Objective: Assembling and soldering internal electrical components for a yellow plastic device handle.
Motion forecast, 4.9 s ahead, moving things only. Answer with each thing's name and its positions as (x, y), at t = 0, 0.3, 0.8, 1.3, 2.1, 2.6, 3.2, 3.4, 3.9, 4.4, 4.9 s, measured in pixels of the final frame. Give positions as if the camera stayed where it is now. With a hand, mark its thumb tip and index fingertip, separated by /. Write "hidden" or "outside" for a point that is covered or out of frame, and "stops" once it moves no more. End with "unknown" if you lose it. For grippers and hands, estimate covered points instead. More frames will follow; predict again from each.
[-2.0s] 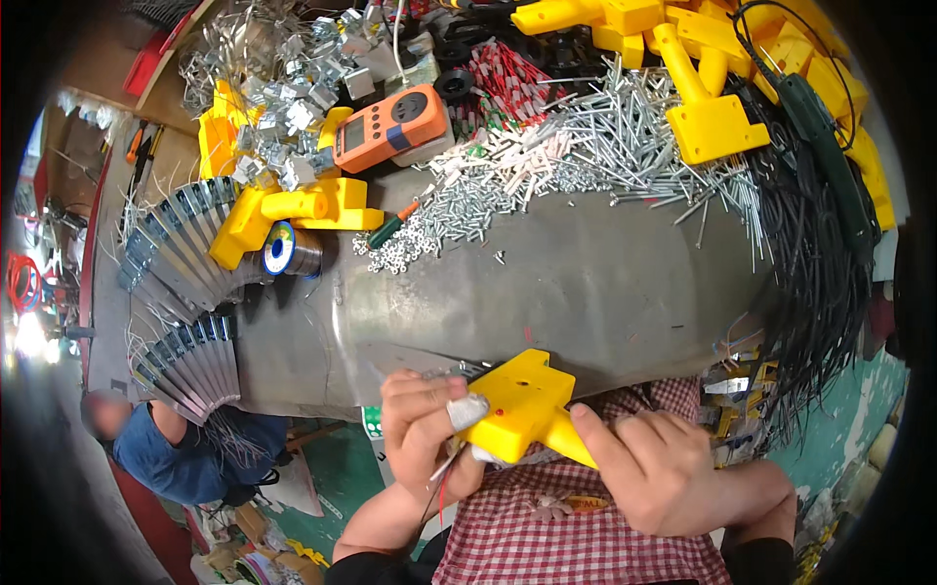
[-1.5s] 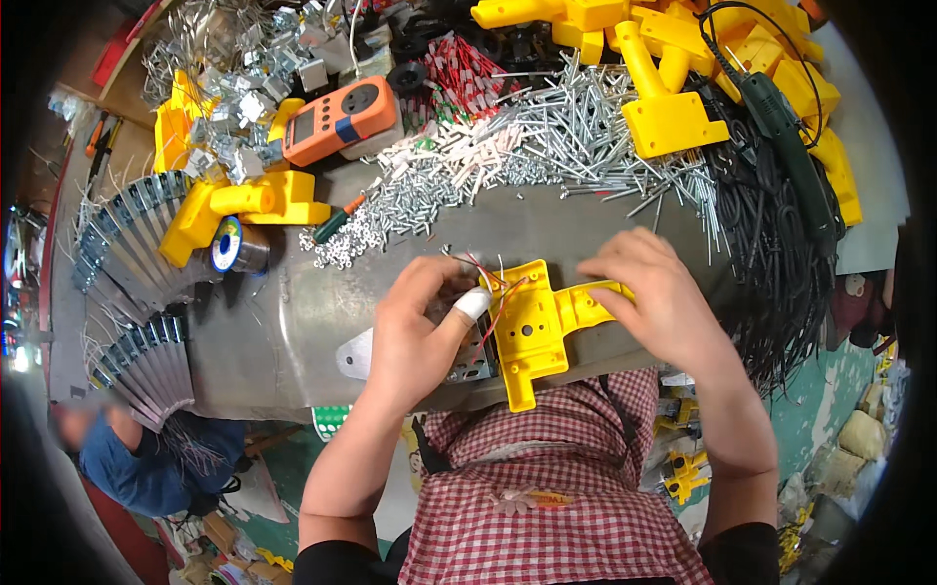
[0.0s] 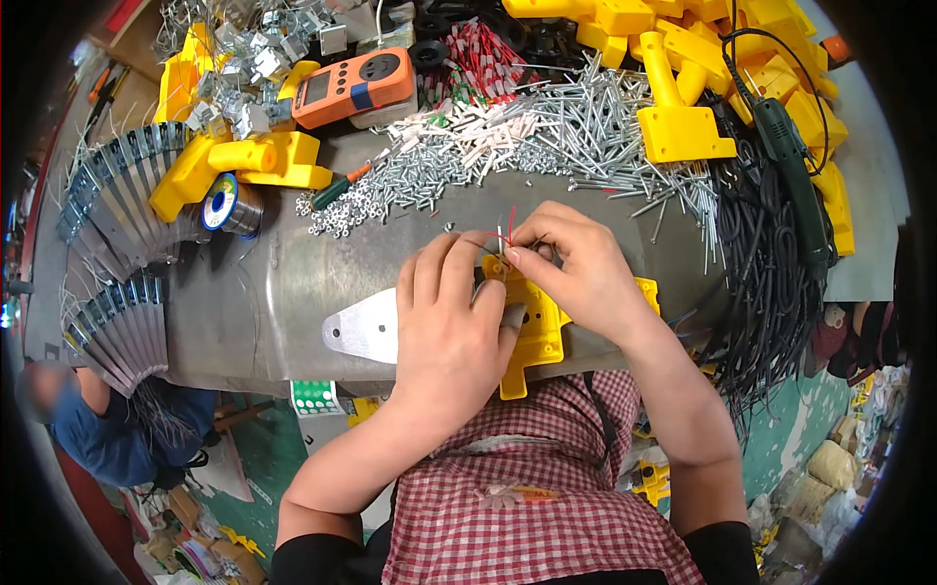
left hand: (499, 314)/(492, 295) (490, 311)/(487, 276) (489, 303)/(492, 277) (488, 287)/(477, 266) (463, 309)/(469, 285) (464, 270)/(465, 248) (463, 266)/(461, 260) (439, 275)/(435, 265) (423, 294)/(425, 281) (434, 288)/(420, 276) (440, 306)/(421, 275)
right hand: (513, 255)/(517, 247) (512, 253)/(516, 244) (508, 249)/(511, 238) (511, 249)/(515, 240) (504, 305)/(507, 293) (487, 273)/(489, 268) (484, 276)/(493, 269) (473, 287)/(483, 277) (470, 293)/(476, 282) (465, 300)/(468, 290) (473, 296)/(477, 287)

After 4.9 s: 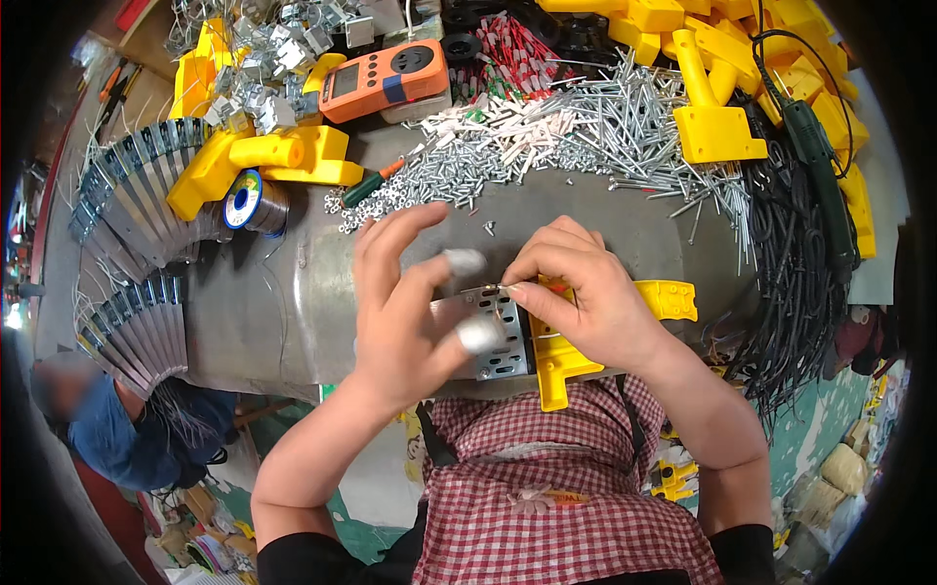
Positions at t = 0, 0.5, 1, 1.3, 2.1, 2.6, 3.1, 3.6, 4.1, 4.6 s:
small white insulating sleeve: hidden hidden hidden hidden hidden (452, 283) (476, 284) (502, 285) (516, 277) (516, 277)
left hand: (482, 307)/(464, 276) (482, 302)/(474, 304) (478, 305)/(470, 294) (474, 295)/(466, 281) (438, 149)/(433, 131) (444, 296)/(440, 278) (474, 306)/(479, 287) (446, 300)/(463, 281) (449, 377)/(431, 272) (464, 331)/(419, 224)
right hand: (516, 297)/(519, 287) (507, 304)/(515, 290) (515, 298)/(521, 286) (516, 297)/(524, 288) (509, 302)/(515, 291) (509, 297)/(512, 287) (505, 297)/(507, 286) (511, 303)/(510, 282) (755, 223)/(771, 203) (857, 178)/(846, 163)

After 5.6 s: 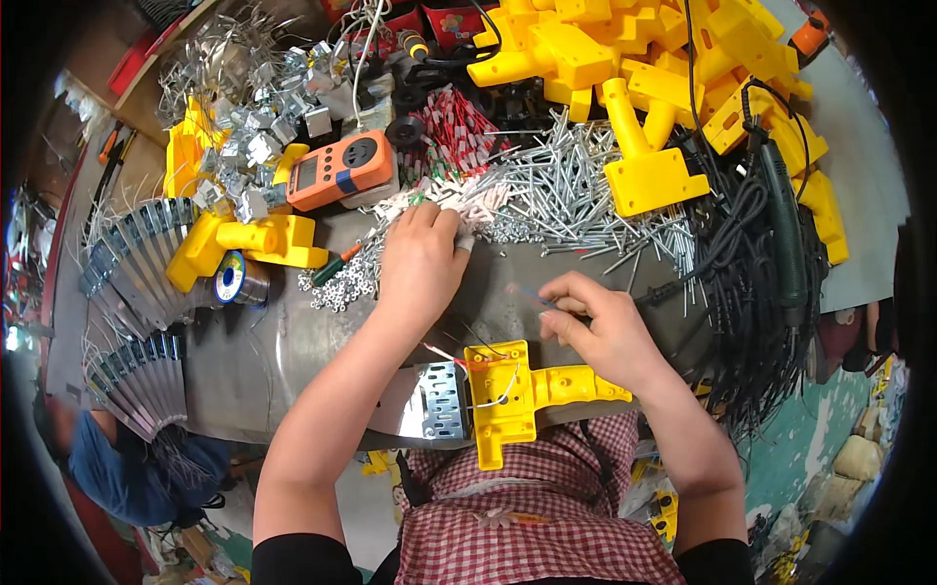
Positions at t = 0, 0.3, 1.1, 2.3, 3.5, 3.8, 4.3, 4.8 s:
bundled black power cord: (720, 244) (719, 251) (714, 246) (710, 253) (662, 291) (649, 294) (655, 288) (666, 285)
small white insulating sleeve: hidden (486, 274) (526, 324) hidden hidden hidden hidden hidden
left hand: (458, 241)/(453, 223) (460, 288)/(466, 261) (493, 338)/(507, 313) (521, 338)/(529, 291) (445, 413)/(442, 396) (451, 385)/(445, 364) (458, 381)/(455, 369) (459, 373)/(462, 321)
right hand: (545, 319)/(542, 303) (547, 316)/(546, 307) (537, 323)/(547, 314) (552, 342)/(549, 283) (468, 339)/(480, 334) (476, 385)/(492, 382) (478, 385)/(495, 381) (496, 359)/(491, 341)

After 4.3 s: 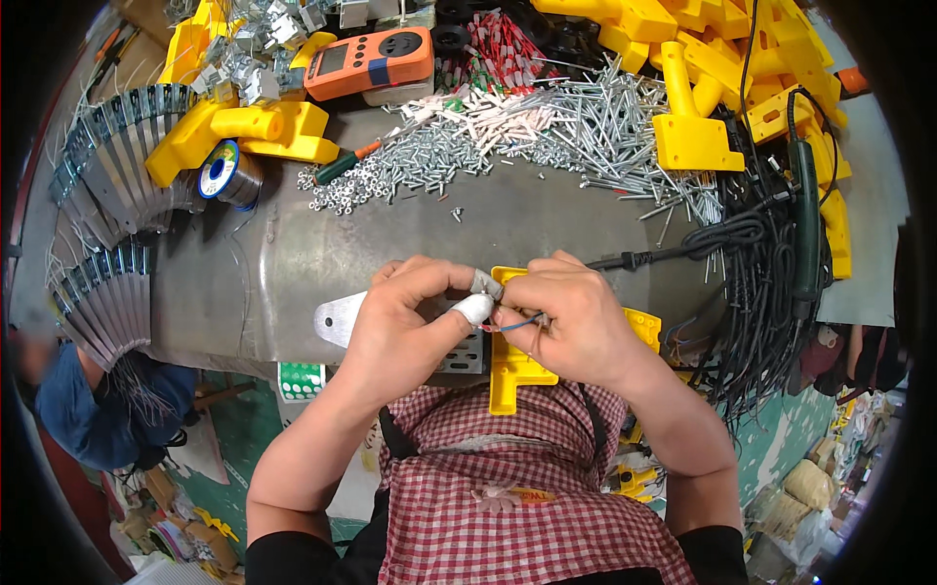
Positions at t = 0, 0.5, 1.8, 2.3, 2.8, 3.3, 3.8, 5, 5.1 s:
yellow handle housing with metal heating plate and wires: (495, 338) (496, 330) (473, 335) (471, 335) (468, 339) (467, 337) (469, 332) (474, 320) (479, 317)
bundled black power cord: (706, 241) (717, 240) (699, 245) (695, 246) (694, 247) (678, 254) (683, 247) (723, 235) (725, 234)
left hand: (477, 310)/(474, 295) (480, 300)/(501, 235) (459, 302)/(444, 239) (462, 300)/(457, 277) (478, 300)/(440, 243) (472, 304)/(433, 236) (471, 289)/(446, 221) (441, 341)/(460, 300) (444, 329)/(462, 292)
right hand: (501, 317)/(519, 314) (524, 289)/(522, 267) (504, 270)/(501, 266) (501, 277)/(501, 263) (501, 284)/(507, 277) (490, 280)/(500, 257) (502, 288)/(504, 279) (524, 245)/(500, 217) (537, 237)/(534, 162)

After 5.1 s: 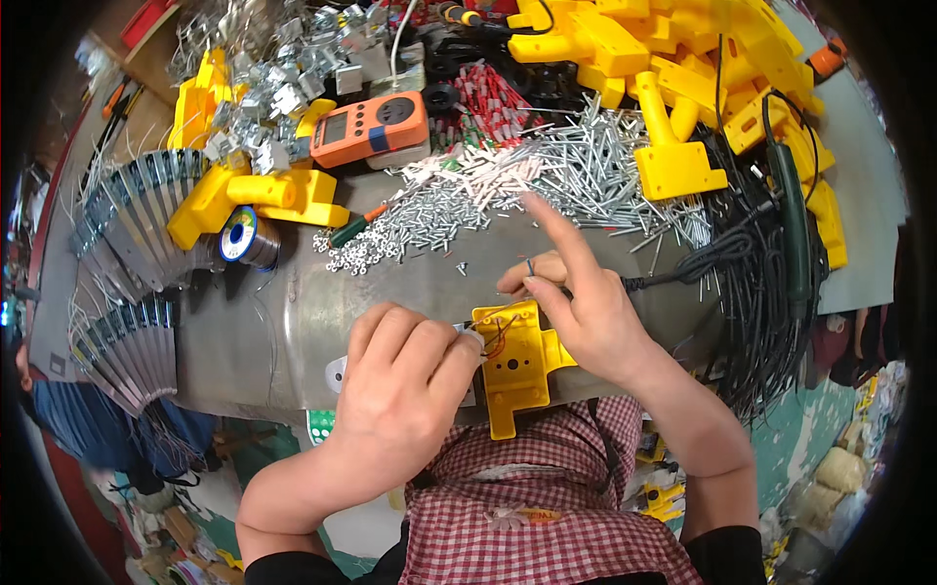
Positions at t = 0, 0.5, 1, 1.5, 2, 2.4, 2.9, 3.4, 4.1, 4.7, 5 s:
bundled black power cord: (706, 259) (720, 263) (725, 264) (722, 261) (718, 262) (716, 263) (713, 255) (716, 254) (716, 254) (702, 258) (694, 259)
small white insulating sleeve: hidden hidden hidden hidden hidden hidden hidden hidden (483, 220) (483, 282) (483, 284)
left hand: (456, 374)/(470, 342) (478, 296)/(495, 276) (454, 293)/(489, 275) (482, 288)/(466, 265) (470, 280)/(472, 271) (485, 306)/(483, 295) (453, 187)/(456, 167) (451, 208)/(472, 193) (456, 221)/(476, 207) (468, 286)/(464, 267) (472, 290)/(468, 268)
right hand: (534, 284)/(525, 218) (514, 300)/(509, 288) (507, 305)/(501, 297) (519, 295)/(517, 286) (517, 305)/(527, 298) (512, 316)/(523, 307) (505, 312)/(519, 308) (502, 310)/(520, 307) (503, 311)/(517, 305) (518, 310)/(531, 307) (516, 311)/(530, 308)

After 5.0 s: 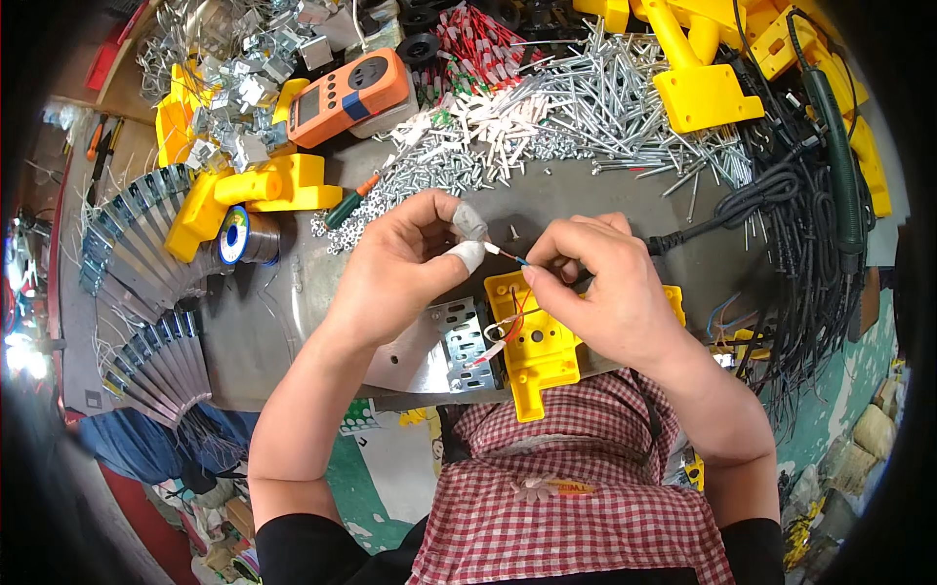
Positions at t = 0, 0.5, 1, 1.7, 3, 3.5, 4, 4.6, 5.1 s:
bundled black power cord: (738, 203) (742, 203) (748, 204) (761, 203) (755, 208) (793, 199) stops
small white insulating sleeve: (492, 249) (493, 252) (514, 265) hidden hidden hidden hidden hidden hidden
small silver metal component: hidden hidden hidden hidden hidden (257, 166) (246, 150) hidden hidden
left hand: (479, 258)/(472, 232) (485, 263)/(475, 234) (496, 273)/(495, 246) (504, 272)/(497, 255) (291, 161)/(262, 111) (285, 188)/(214, 149) (203, 108)/(214, 53) (248, 267)/(240, 220) (449, 462)/(479, 418)
right hand: (533, 277)/(549, 271) (536, 280)/(547, 270) (533, 283)/(546, 276) (529, 292)/(541, 276) (541, 274)/(540, 254) (304, 137)/(306, 135) (287, 146)/(287, 145) (516, 163)/(461, 134) (623, 441)/(595, 425)

